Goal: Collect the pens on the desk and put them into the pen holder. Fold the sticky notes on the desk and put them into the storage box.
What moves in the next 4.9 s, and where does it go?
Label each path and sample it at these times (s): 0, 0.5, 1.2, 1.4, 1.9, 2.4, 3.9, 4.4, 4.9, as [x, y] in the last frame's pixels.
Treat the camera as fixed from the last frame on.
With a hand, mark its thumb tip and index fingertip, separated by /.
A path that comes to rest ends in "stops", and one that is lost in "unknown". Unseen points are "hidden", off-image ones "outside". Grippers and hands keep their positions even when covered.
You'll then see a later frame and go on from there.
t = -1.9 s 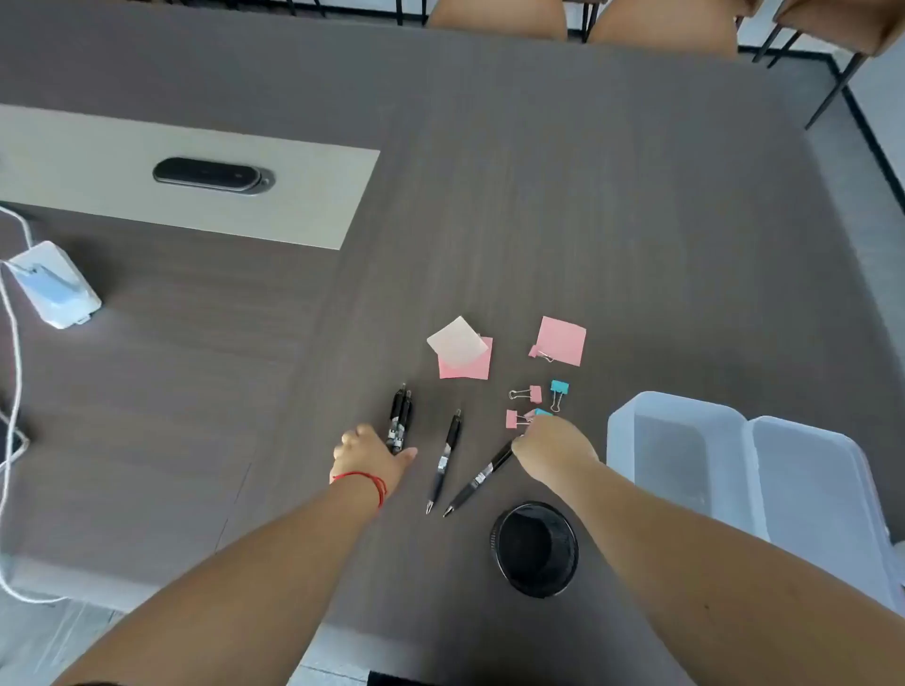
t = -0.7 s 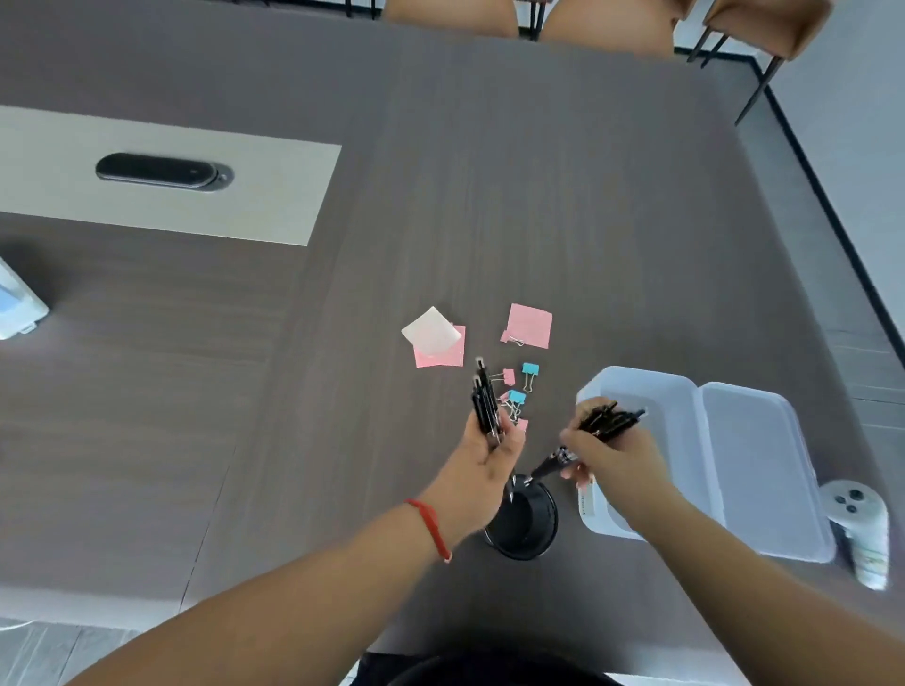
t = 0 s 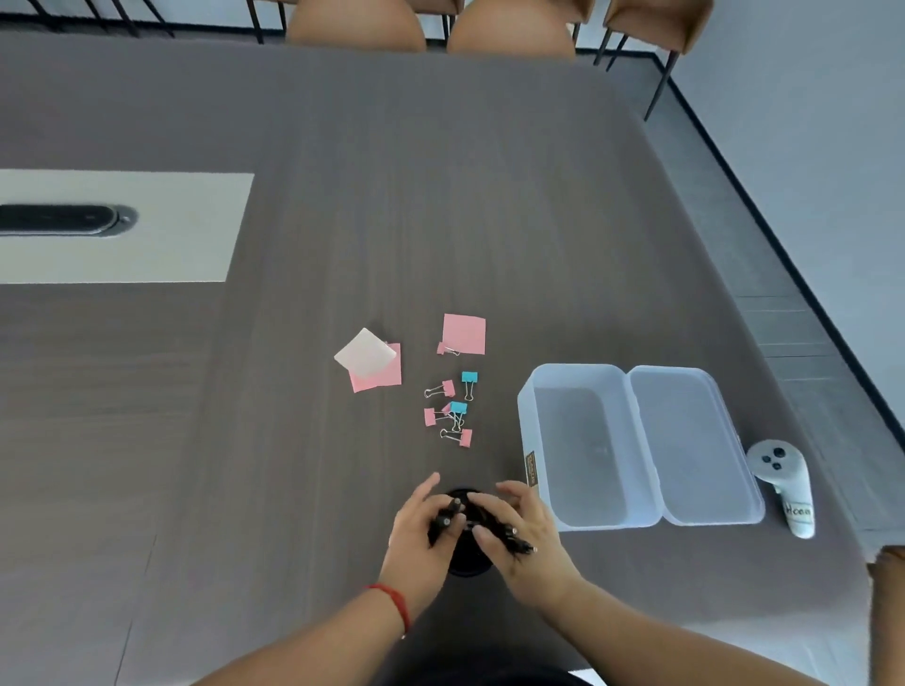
bunch of black pens: [496, 529] [485, 534] [475, 530] stops
cream and pink sticky notes: [371, 359] [371, 359] [371, 359] [378, 353] [385, 355] [377, 356] [549, 325] [567, 413] [547, 412]
pink sticky note: [464, 334] [464, 334] [464, 334] [463, 333] [463, 319] [403, 355] [569, 329] [570, 415] [549, 412]
left hand: [461, 516]/[467, 510] [471, 539]/[455, 495] [366, 361]/[343, 366] [387, 350]/[344, 367] [382, 356]/[364, 358] [402, 367]/[392, 336] [547, 336]/[548, 324] [561, 397]/[547, 377] [532, 411]/[524, 401]
right hand: [478, 531]/[469, 496] [498, 537]/[501, 464] [489, 338]/[486, 334] [472, 334]/[482, 344] [473, 325]/[475, 330] [410, 362]/[412, 354] [589, 324]/[582, 324] [599, 409]/[589, 402] [577, 406]/[568, 404]

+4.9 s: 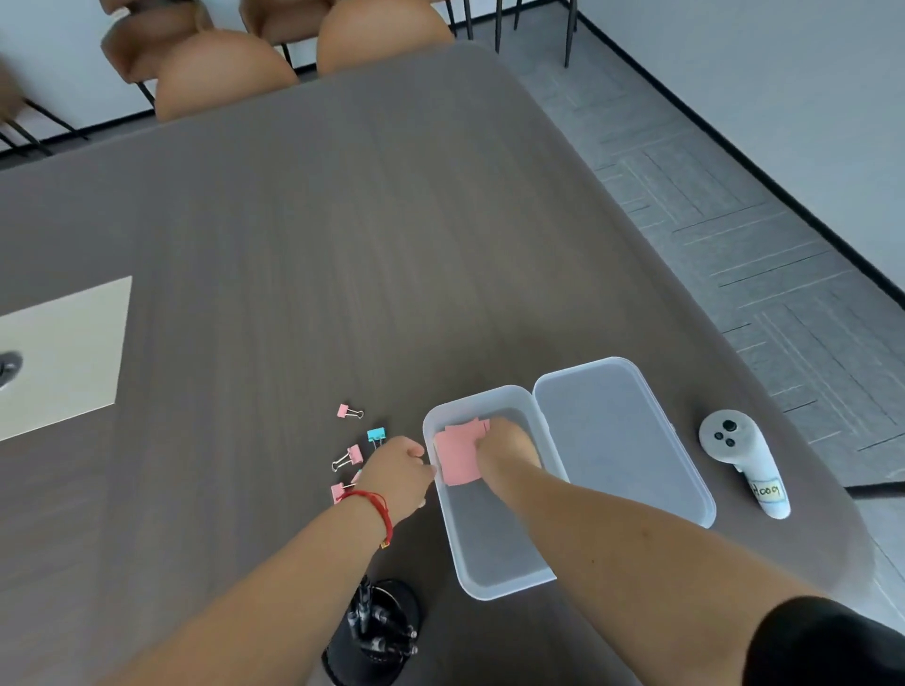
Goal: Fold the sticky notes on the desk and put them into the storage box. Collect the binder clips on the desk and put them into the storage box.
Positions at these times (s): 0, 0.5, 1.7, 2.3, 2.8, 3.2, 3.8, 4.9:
bunch of pink and blue binder clips: [342, 494] [342, 494] [345, 506] [419, 433] hidden hidden hidden [512, 536]
pink binder clip: [351, 457] [351, 457] [317, 484] [380, 423] hidden hidden hidden [481, 504]
pink binder clip: [348, 412] [348, 412] [348, 412] [348, 412] [348, 412] [348, 412] [348, 412] [353, 384]
pink binder clip: [352, 498] [352, 498] [352, 498] [352, 498] [352, 498] [352, 498] [358, 500] [308, 429]
left hand: [426, 468]/[422, 454] [339, 459]/[329, 434] [299, 492]/[299, 495] [362, 438]/[354, 447] unknown
right hand: [488, 438]/[485, 434] [388, 397]/[378, 385] [367, 514]/[360, 497] [429, 450]/[418, 436] [519, 533]/[499, 497] unknown

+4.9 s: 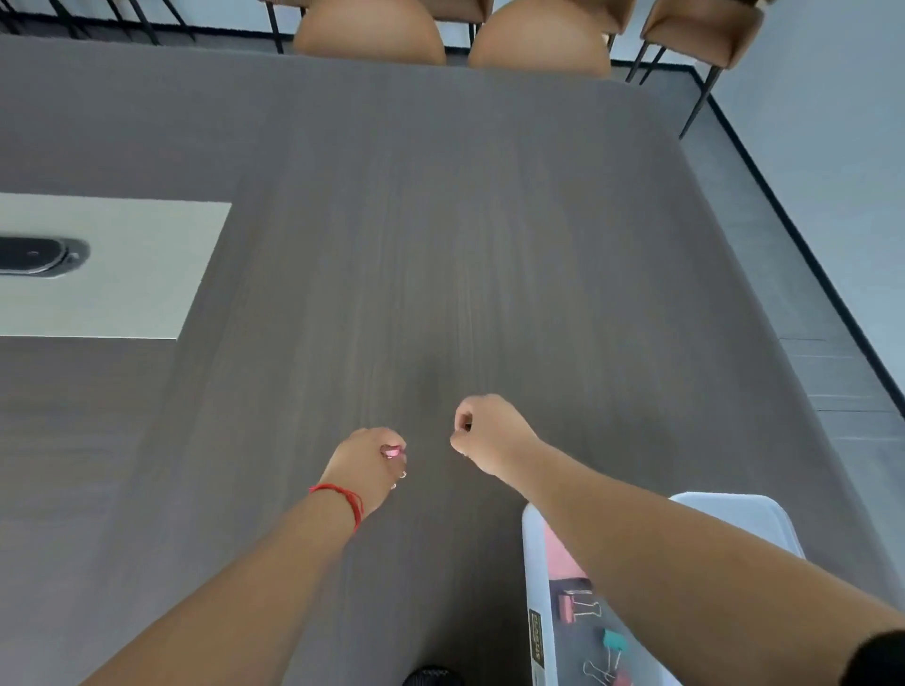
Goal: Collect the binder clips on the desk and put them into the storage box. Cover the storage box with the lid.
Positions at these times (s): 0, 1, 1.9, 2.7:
pink binder clip: [394, 454] [601, 589] [630, 622] hidden
translucent storage box lid: [742, 521] [742, 521] [761, 608] [614, 596]
left hand: [394, 456]/[405, 457] [570, 617]/[570, 601] [566, 588]/[559, 578] [563, 572]/[541, 566]
right hand: [466, 438]/[461, 438] [632, 682]/[614, 633] outside outside/[588, 685]

